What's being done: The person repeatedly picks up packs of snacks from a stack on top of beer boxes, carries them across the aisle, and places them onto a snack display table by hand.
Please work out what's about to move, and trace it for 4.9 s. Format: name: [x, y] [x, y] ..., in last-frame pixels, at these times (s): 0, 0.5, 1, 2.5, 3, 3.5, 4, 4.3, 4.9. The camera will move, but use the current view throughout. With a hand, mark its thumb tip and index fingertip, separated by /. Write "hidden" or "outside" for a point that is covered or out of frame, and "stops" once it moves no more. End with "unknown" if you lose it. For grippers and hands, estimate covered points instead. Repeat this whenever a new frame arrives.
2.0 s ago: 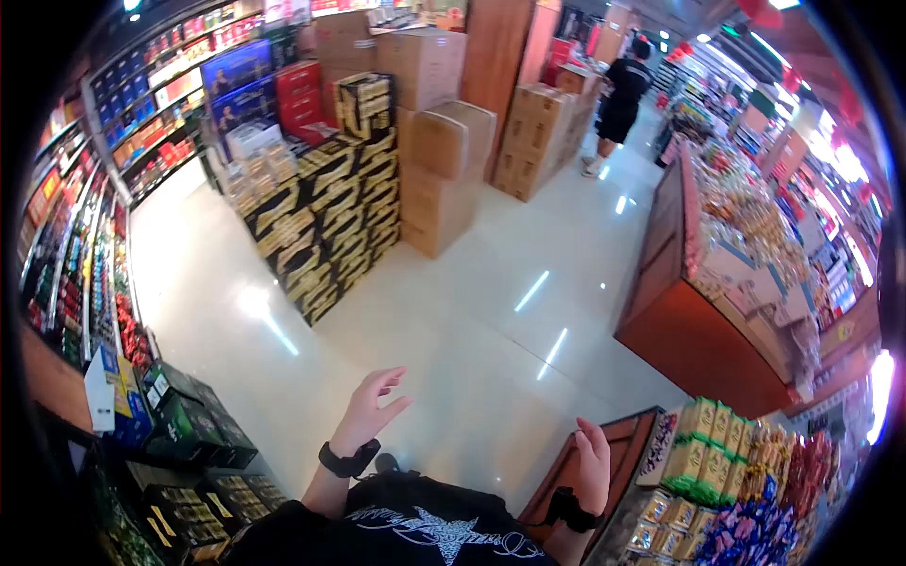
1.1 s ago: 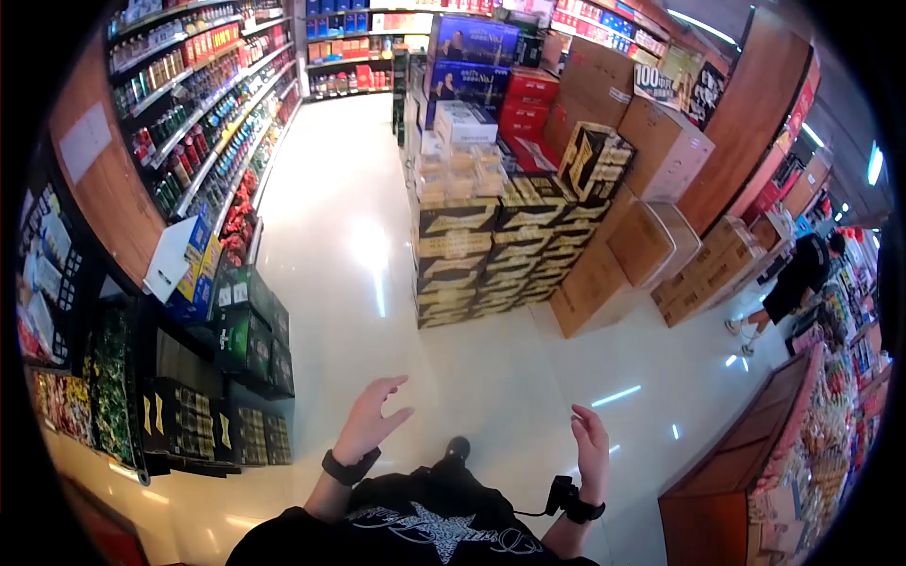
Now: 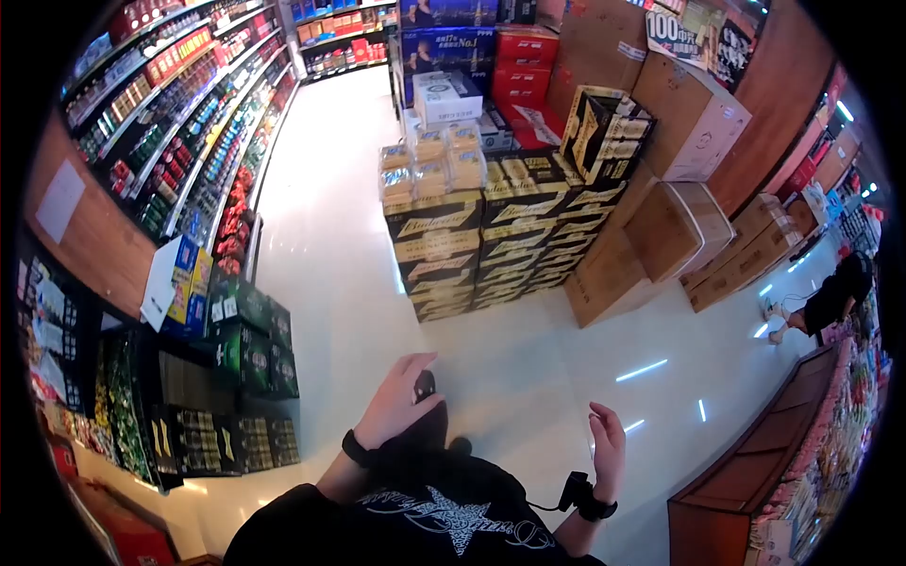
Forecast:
yellow cracker pack with blue label: [467, 167] [467, 167] [467, 167] [470, 166] [464, 174] [483, 173] [533, 260] [557, 394] outside
left hand: [439, 397]/[435, 356] [406, 277]/[402, 243] [398, 234]/[397, 214] [463, 174]/[463, 166] [451, 183]/[462, 173] [452, 180]/[471, 165] [483, 260]/[525, 233] [495, 383]/[552, 375] [470, 559]/outside
right hand: [594, 418]/[594, 404] [552, 290]/[550, 280] [508, 234]/[506, 228] [480, 162]/[486, 154] [466, 179]/[475, 170] [488, 189]/[498, 176] [521, 286]/[552, 270] [520, 424]/[565, 415] outside

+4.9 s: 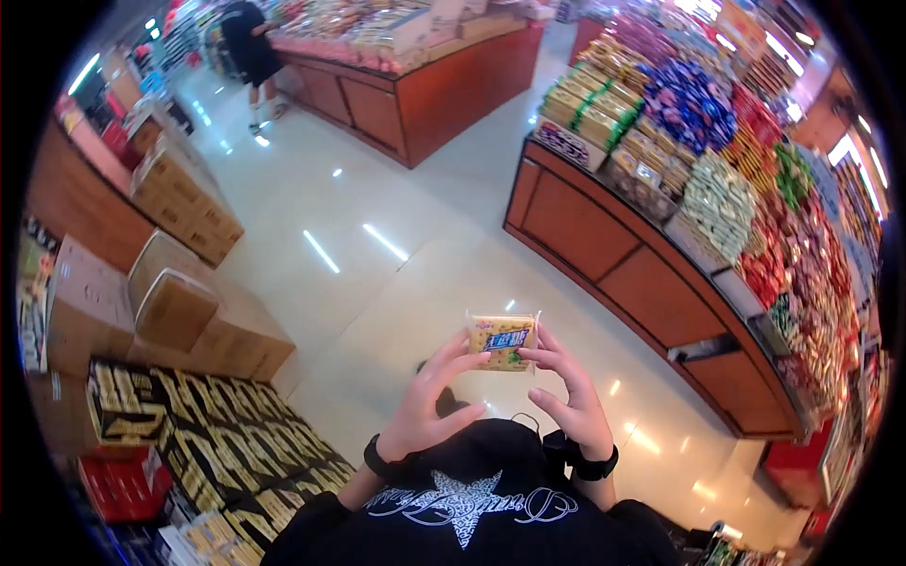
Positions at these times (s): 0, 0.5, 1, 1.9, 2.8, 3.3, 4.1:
yellow cracker pack with blue label: [504, 341] [579, 244] [585, 200] [673, 164] [696, 169] [672, 185] [669, 190]
left hand: [481, 408]/[484, 353] [542, 295]/[561, 249] [549, 231]/[569, 203] [662, 180]/[668, 163] [690, 174]/[694, 165] [673, 180]/[672, 181] [674, 186]/[668, 187]
right hand: [529, 393]/[525, 351] [587, 305]/[592, 267] [590, 243]/[596, 219] [681, 193]/[681, 175] [704, 185]/[705, 173] [671, 186]/[674, 182] [680, 178]/[682, 190]

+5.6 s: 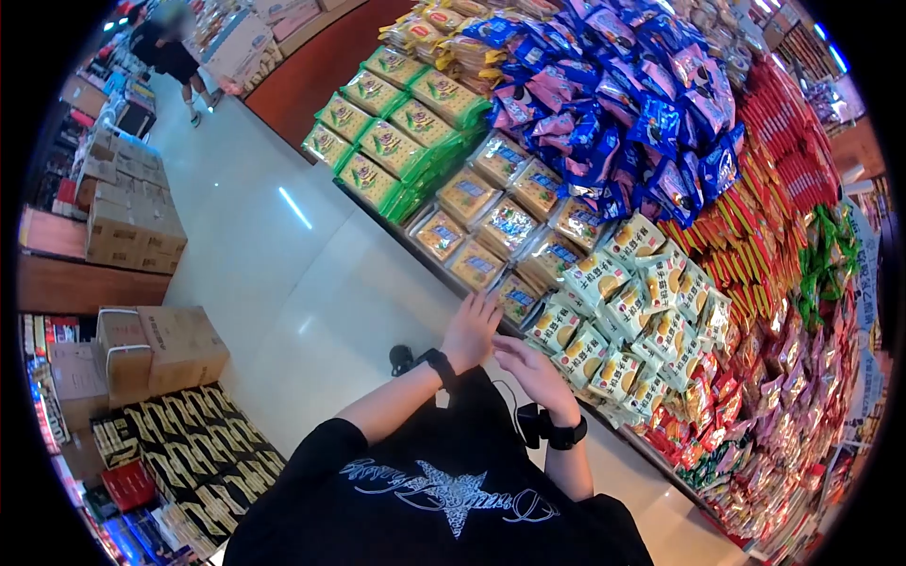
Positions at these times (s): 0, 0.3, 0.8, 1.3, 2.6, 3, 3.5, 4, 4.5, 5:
left hand: [490, 340]/[499, 307] [457, 357]/[450, 317] [267, 473]/[257, 448] [265, 562]/[252, 552] [210, 543]/[206, 542] [206, 545]/[204, 545] outside outside outside [203, 555]/[206, 555]
right hand: [497, 356]/[494, 337] [471, 355]/[467, 339] [321, 410]/[314, 394] [247, 498]/[241, 489] [186, 481]/[187, 479] [182, 486]/[182, 485] [183, 520]/[184, 519] [197, 547]/[198, 546] [190, 547]/[192, 547] [193, 540]/[195, 539]

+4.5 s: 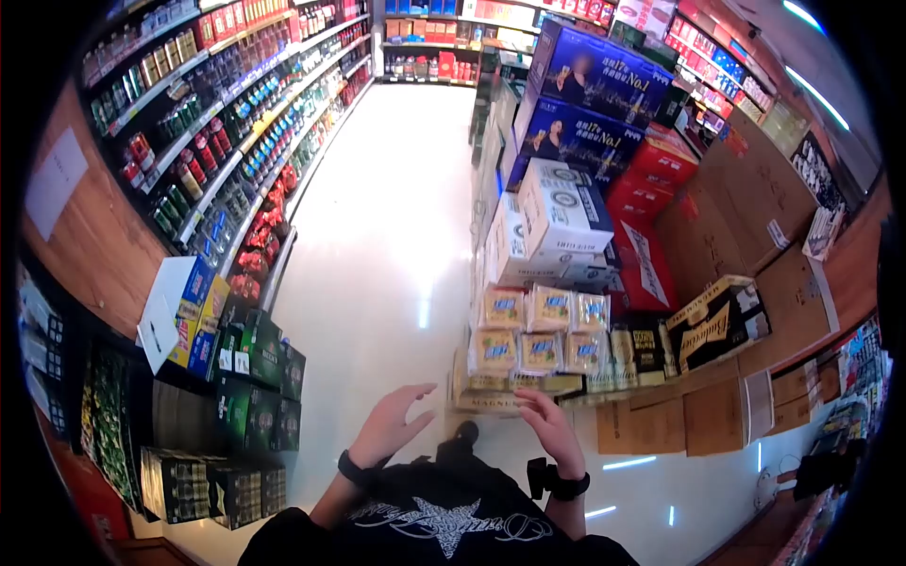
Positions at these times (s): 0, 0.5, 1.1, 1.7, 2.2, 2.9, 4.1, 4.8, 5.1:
yellow cracker pack with blue label: [494, 351] [495, 353] [493, 351] [482, 364] [508, 439] outside outside outside outside
left hand: [433, 412]/[432, 386] [484, 376]/[477, 353] [472, 350]/[479, 341] [458, 353]/[472, 355] [478, 426]/[497, 427] outside outside outside unknown
right hand: [522, 410]/[516, 392] [521, 369]/[518, 358] [504, 352]/[509, 349] [484, 379]/[491, 374] [506, 469]/[522, 455] outside outside outside unknown

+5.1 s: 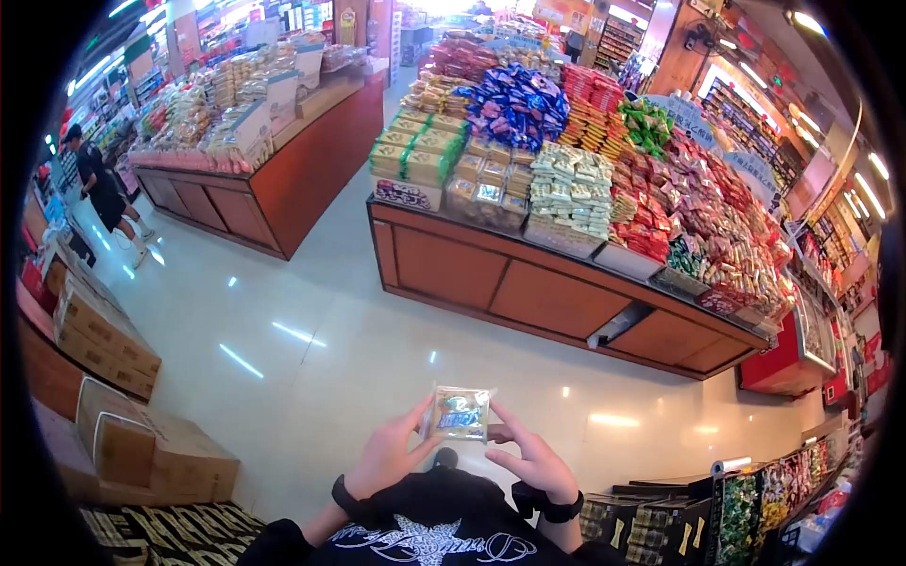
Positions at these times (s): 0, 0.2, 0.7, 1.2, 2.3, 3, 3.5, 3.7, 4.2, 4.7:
yellow cracker pack with blue label: [460, 413] [483, 393] [495, 306] [451, 204] [467, 187] [462, 187] [462, 187] [462, 187] hidden hidden
left hand: [438, 443]/[429, 393] [460, 421]/[454, 370] [473, 319]/[476, 284] [433, 211]/[438, 192] [472, 191]/[457, 175] [457, 168]/[449, 168] [418, 241]/[393, 242] [437, 360]/[411, 365] [486, 478]/[470, 496] [411, 500]/[394, 516]
right hand: [484, 455]/[494, 400] [507, 433]/[515, 381] [511, 338]/[518, 304] [455, 219]/[467, 208] [474, 192]/[477, 193] [457, 169]/[454, 175] [417, 215]/[419, 224] [401, 269]/[406, 280] [403, 394]/[411, 401] [312, 400]/[332, 414]

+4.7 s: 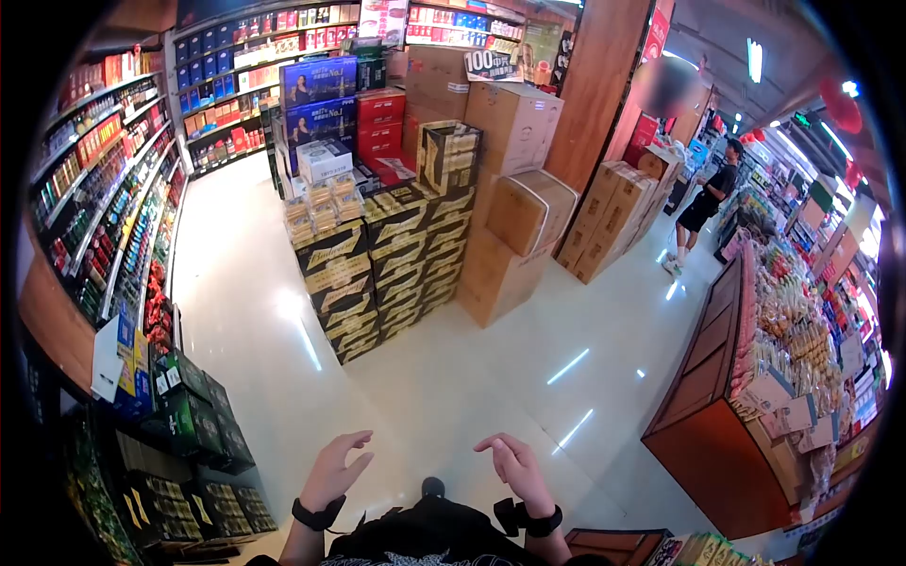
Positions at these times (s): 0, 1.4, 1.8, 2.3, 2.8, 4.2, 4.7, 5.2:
yellow cracker pack with blue label: [324, 216] [324, 216] [324, 216] [324, 216] [324, 216] [315, 218] [326, 242] [317, 337]
left hand: [370, 457]/[366, 435] [281, 348]/[279, 330] [263, 328]/[261, 316] [299, 275]/[299, 268] [309, 219]/[312, 222] [297, 226]/[303, 225] [309, 241]/[323, 225] [297, 322]/[323, 311]
right hand: [496, 439]/[477, 449] [359, 313]/[362, 324] [323, 301]/[323, 307] [337, 248]/[336, 251] [341, 222]/[342, 217] [322, 227]/[326, 227] [329, 256]/[334, 260] [311, 363]/[312, 366]

